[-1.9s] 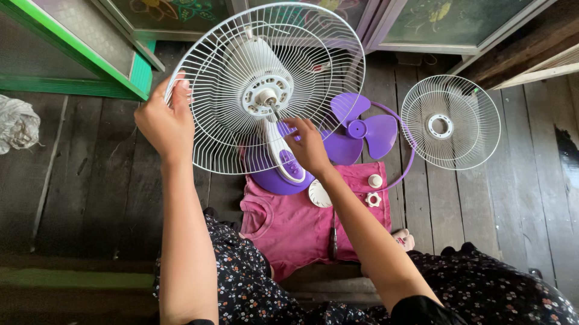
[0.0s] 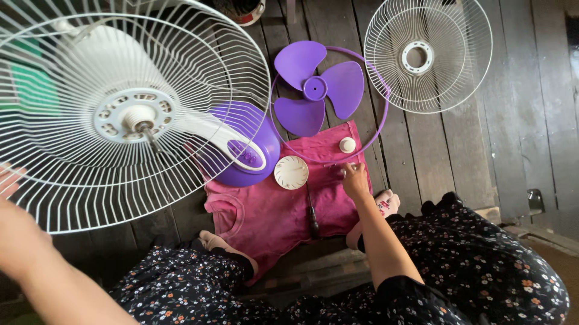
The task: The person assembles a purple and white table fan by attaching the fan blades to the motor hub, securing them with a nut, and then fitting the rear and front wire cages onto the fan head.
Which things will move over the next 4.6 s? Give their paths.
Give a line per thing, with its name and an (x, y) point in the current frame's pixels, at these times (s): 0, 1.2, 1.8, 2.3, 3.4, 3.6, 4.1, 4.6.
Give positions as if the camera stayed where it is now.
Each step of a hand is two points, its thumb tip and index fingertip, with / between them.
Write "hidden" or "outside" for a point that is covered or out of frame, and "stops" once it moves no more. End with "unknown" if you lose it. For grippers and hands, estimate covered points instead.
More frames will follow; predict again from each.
white star-shaped lock nut: (346, 172) (86, 166) (83, 152) (87, 148) (117, 137) (98, 146) (48, 167) (109, 138)
right hand: (346, 174)/(341, 164) (168, 141)/(155, 115) (169, 133)/(147, 106) (155, 128)/(159, 94) (185, 138)/(178, 130) (167, 154)/(148, 127) (176, 117)/(146, 97) (206, 120)/(184, 105)

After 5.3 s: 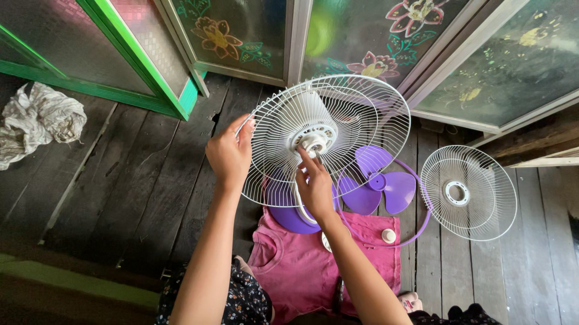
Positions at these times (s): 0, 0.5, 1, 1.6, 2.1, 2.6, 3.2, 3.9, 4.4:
right hand: (300, 171)/(300, 147) (304, 170)/(322, 139) (319, 173)/(323, 150) (300, 181)/(302, 151) (312, 167)/(321, 138) (313, 178)/(316, 154) (301, 172)/(307, 141) (311, 156)/(321, 134) (304, 162)/(318, 151)

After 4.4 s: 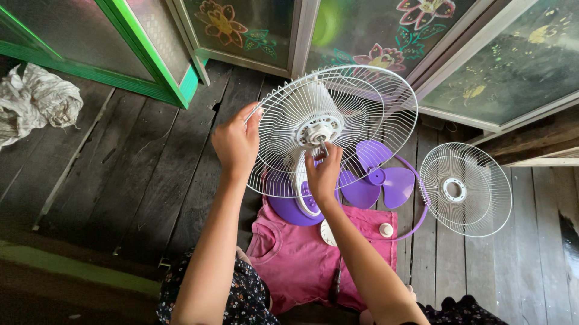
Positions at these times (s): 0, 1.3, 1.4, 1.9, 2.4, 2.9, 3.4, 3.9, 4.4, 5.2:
left hand: (259, 109)/(256, 104) (260, 110)/(257, 104) (260, 110)/(257, 104) (261, 112)/(259, 105) (260, 116)/(259, 110) (259, 121)/(258, 114) (258, 123)/(257, 115) (257, 115)/(259, 110) (249, 126)/(253, 115) (251, 136)/(249, 127)
right hand: (307, 153)/(321, 143) (306, 143)/(325, 130) (310, 135)/(327, 131) (321, 128)/(331, 138) (318, 126)/(330, 132) (322, 127)/(326, 133) (323, 128)/(327, 138) (326, 140)/(327, 138) (322, 143)/(323, 142) (342, 181)/(340, 177)

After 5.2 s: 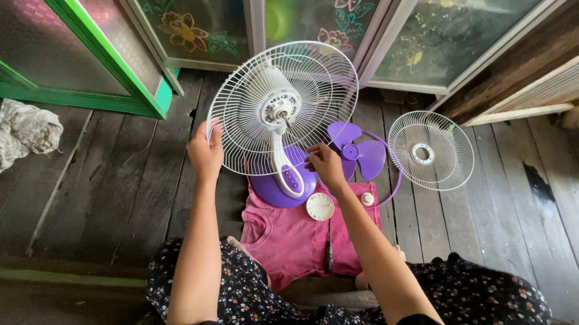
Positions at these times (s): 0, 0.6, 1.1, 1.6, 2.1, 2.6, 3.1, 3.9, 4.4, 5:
purple three-blade fan propeller: (350, 152) (350, 152) (350, 152) (350, 152) (350, 152) (350, 152) (350, 152) (350, 152) (345, 141) (359, 174)
left hand: (217, 127)/(215, 119) (272, 193)/(263, 186) (301, 209)/(296, 203) (258, 171)/(255, 170) (250, 171)/(254, 169) (250, 170)/(253, 169) (279, 189)/(279, 188) (299, 216)/(296, 214) (296, 220)/(296, 218) (298, 218)/(298, 214)
right hand: (311, 156)/(309, 152) (348, 212)/(345, 209) (347, 223)/(344, 220) (346, 200)/(351, 192) (348, 97)/(353, 94) (346, 109)/(352, 106) (351, 188)/(352, 187) (335, 185)/(335, 185) (337, 176)/(336, 176) (354, 213)/(354, 210)

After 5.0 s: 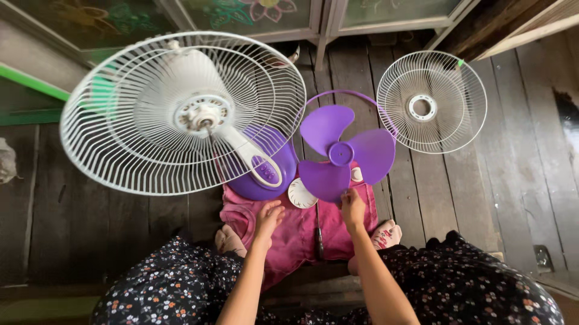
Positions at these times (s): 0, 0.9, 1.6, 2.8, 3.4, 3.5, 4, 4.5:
white rear wire cage: (190, 114) (190, 114) (190, 114) (190, 114) (190, 114) (192, 105) (206, 110) (232, 117)
purple three-blade fan propeller: (340, 153) (298, 184) (258, 183) (235, 206) (224, 158) (223, 153) (256, 163) (281, 150)
left hand: (280, 208)/(280, 202) (280, 197)/(280, 187) (242, 174)/(249, 168) (158, 217)/(220, 168) (108, 136)/(67, 115) (109, 130)/(87, 107) (124, 132)/(125, 121) (161, 158)/(150, 141)
right hand: (343, 194)/(344, 189) (318, 209)/(316, 207) (265, 205)/(284, 165) (264, 192)/(272, 165) (232, 167)/(250, 131) (230, 164)/(247, 130) (253, 168)/(287, 139) (285, 166)/(289, 148)

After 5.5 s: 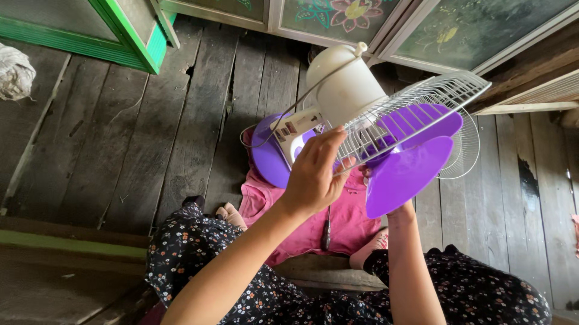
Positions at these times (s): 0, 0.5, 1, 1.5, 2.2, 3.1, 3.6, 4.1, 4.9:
white rear wire cage: (394, 122) (401, 126) (403, 127) (402, 126) (396, 127) (409, 157) (408, 154) (411, 154) (395, 124)
purple three-blade fan propeller: (385, 153) (393, 153) (394, 151) (395, 150) (393, 149) (395, 160) (397, 157) stops
purple and white table fan body: (306, 122) (312, 122) (308, 122) (309, 124) (310, 122) (314, 130) (313, 129) (316, 126) (311, 122)
left hand: (353, 159)/(343, 133) (366, 165)/(355, 137) (365, 171)/(358, 141) (370, 170)/(358, 142) (365, 168)/(357, 143) (389, 217)/(384, 180) (391, 210)/(383, 176) (381, 192)/(385, 173) (336, 171)/(353, 146)
right hand: (386, 165)/(376, 153) (392, 166)/(385, 161) (397, 163)/(395, 155) (399, 155)/(402, 140) (395, 158)/(403, 141) (392, 163)/(384, 160) (393, 163)/(382, 157) (400, 166)/(397, 158) (394, 173)/(389, 159)

